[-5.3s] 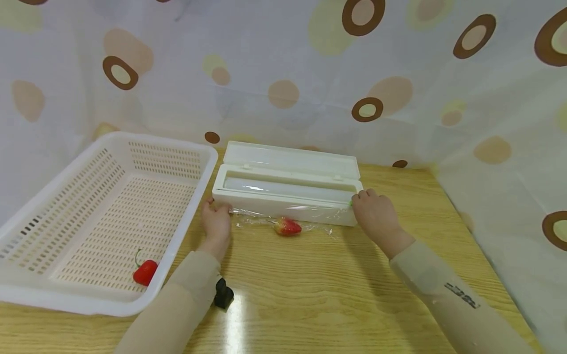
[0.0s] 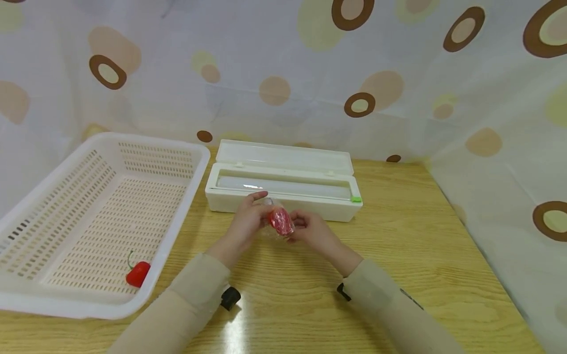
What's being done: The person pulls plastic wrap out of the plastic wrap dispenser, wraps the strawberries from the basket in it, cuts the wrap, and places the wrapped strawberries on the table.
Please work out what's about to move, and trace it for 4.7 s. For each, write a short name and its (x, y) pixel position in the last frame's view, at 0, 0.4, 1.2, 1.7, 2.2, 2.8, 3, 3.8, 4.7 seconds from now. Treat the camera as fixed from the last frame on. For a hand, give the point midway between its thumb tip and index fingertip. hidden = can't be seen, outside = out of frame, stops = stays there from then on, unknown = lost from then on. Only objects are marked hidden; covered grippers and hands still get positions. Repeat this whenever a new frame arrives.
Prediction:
red and yellow strawberry: (281, 221) (280, 225) (285, 224) (284, 222) (325, 208) (382, 209) (377, 215) (377, 221) (377, 221)
clear plastic wrap sheet: (280, 219) (279, 217) (287, 217) (286, 216) (327, 201) (383, 205) (377, 211) (377, 221) (377, 221)
left hand: (279, 198) (283, 201) (289, 203) (290, 204) (277, 192) (242, 183) stops
right hand: (290, 224) (292, 210) (293, 208) (293, 209) (334, 198) (389, 198) (384, 204) (359, 191) (348, 196)

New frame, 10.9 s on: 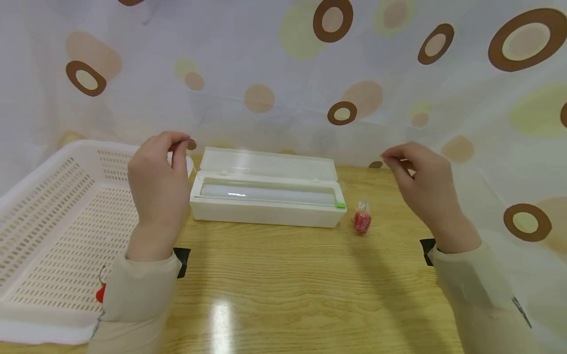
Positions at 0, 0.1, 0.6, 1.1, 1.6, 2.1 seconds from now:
clear plastic wrap sheet: hidden (279, 176) (279, 195) (271, 221) (267, 244) (265, 248)

